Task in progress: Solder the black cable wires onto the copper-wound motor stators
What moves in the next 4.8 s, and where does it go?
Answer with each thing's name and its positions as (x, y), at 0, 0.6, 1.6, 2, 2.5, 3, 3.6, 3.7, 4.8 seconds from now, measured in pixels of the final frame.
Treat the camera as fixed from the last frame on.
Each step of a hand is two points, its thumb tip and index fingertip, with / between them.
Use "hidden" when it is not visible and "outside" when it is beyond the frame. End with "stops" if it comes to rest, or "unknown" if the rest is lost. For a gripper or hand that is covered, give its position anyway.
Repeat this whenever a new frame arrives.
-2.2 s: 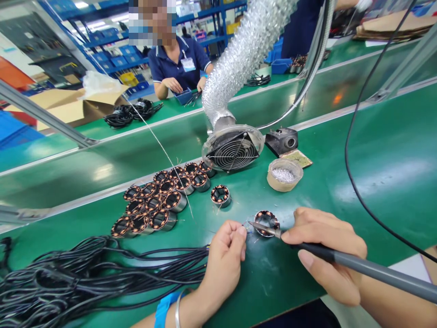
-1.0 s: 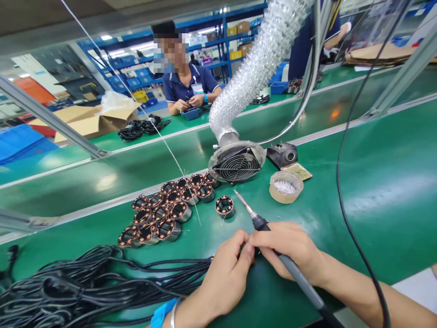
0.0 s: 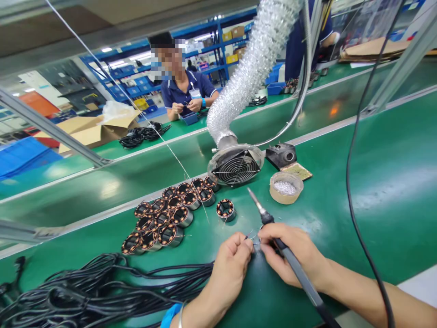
soldering iron with gray handle: (287, 254) (309, 255) (347, 280) (352, 293) (348, 297) (355, 294) (330, 231) (329, 237) (285, 247)
right hand: (271, 243)/(261, 237) (287, 239)/(273, 225) (315, 274)/(295, 263) (319, 282)/(294, 269) (317, 284)/(292, 272) (324, 280)/(297, 266) (306, 215)/(298, 203) (307, 220)/(297, 211) (268, 239)/(261, 241)

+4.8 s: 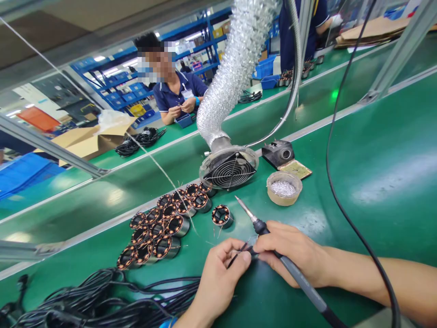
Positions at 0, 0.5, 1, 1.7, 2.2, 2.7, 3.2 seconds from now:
soldering iron with gray handle: (283, 260) (279, 255) (275, 257) (292, 269) (268, 251) (273, 248) (273, 248)
copper-wound motor stator: hidden hidden hidden (280, 289) (292, 303) stops
copper-wound motor stator: (222, 217) (222, 217) (222, 217) (222, 218) (250, 246) (260, 248) (260, 248)
black power cable: (246, 250) (246, 247) (242, 259) (252, 321) hidden hidden hidden
thin silver solder wire: (162, 169) (162, 169) (162, 169) (163, 159) (170, 166) (155, 161) (145, 163)
left hand: (254, 250)/(251, 259) (253, 244)/(259, 251) (251, 254)/(258, 266) (211, 212)/(214, 209) (237, 247)/(231, 263) (242, 229)/(235, 242) (248, 255)/(238, 268)
right hand: (265, 250)/(257, 254) (262, 246)/(251, 243) (262, 247)/(253, 255) (278, 275)/(267, 263) (260, 257)/(245, 246) (268, 258)/(254, 244) (267, 257)/(254, 245)

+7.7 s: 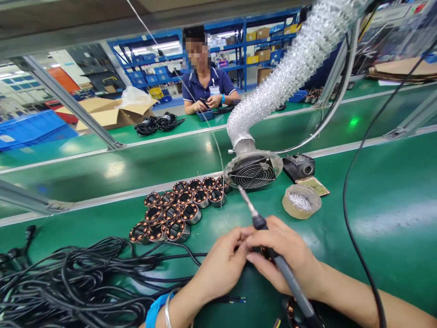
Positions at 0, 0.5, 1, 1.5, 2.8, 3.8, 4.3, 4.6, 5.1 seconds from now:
soldering iron with gray handle: (279, 260) (287, 253) (285, 254) (328, 246) (324, 279) (296, 255) (289, 263) (290, 262) (291, 256)
black power cable: (243, 242) (240, 246) (246, 241) (245, 243) (244, 241) (247, 246) (249, 244) (251, 247) (251, 243)
thin silver solder wire: (217, 146) (196, 161) (197, 160) (200, 163) (203, 166) stops
right hand: (256, 250)/(248, 247) (262, 237)/(250, 238) (263, 237)/(251, 234) (298, 240)/(288, 234) (296, 264)/(280, 256) (270, 237)/(258, 231) (267, 246)/(254, 244) (267, 245)/(255, 241) (269, 238)/(259, 235)

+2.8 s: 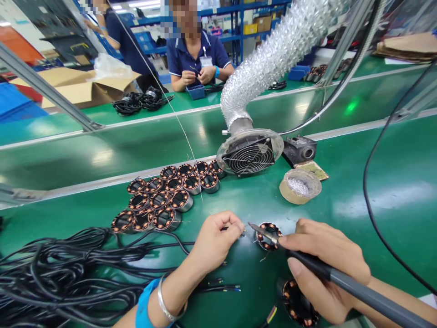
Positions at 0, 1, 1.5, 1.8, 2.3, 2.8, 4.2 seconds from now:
soldering iron with gray handle: (331, 274) (298, 246) (289, 255) (290, 253) (289, 245) (351, 250) (354, 286)
black power cable: (239, 229) (242, 234) (245, 234) (247, 237) (246, 232) stops
left hand: (242, 227)/(241, 233) (248, 228)/(241, 239) (252, 230)/(241, 245) (253, 231)/(241, 245) (251, 227)/(243, 241) stops
right hand: (297, 255)/(281, 249) (268, 226)/(256, 220) (265, 236)/(251, 234) (265, 235)/(252, 231) (266, 227)/(256, 224) (308, 240)/(297, 230) (314, 268)/(298, 261)

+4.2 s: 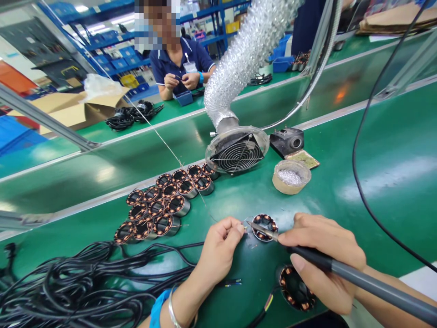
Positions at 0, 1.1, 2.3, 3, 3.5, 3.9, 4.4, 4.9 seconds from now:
soldering iron with gray handle: (333, 265) (332, 262) (274, 231) (279, 237) (281, 245) (330, 240) (323, 238) (322, 258)
right hand: (299, 253)/(280, 249) (295, 247)/(272, 232) (254, 227)/(235, 218) (248, 224)/(237, 224) (256, 227)/(243, 226) (293, 235)/(277, 224) (291, 236)/(277, 231) (293, 249)/(274, 247)

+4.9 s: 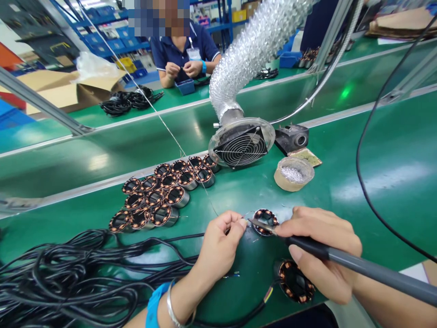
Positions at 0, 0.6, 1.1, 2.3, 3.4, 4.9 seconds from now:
soldering iron with gray handle: (329, 253) (341, 251) (322, 241) (297, 242) (354, 256) (357, 278)
thin silver solder wire: (180, 149) (181, 149) (182, 148) (177, 146) (189, 148) (188, 148)
right hand: (298, 244)/(280, 241) (303, 240)/(286, 231) (285, 220)/(280, 208) (263, 233)/(259, 223) (312, 242)/(300, 232) (314, 254)/(300, 242)

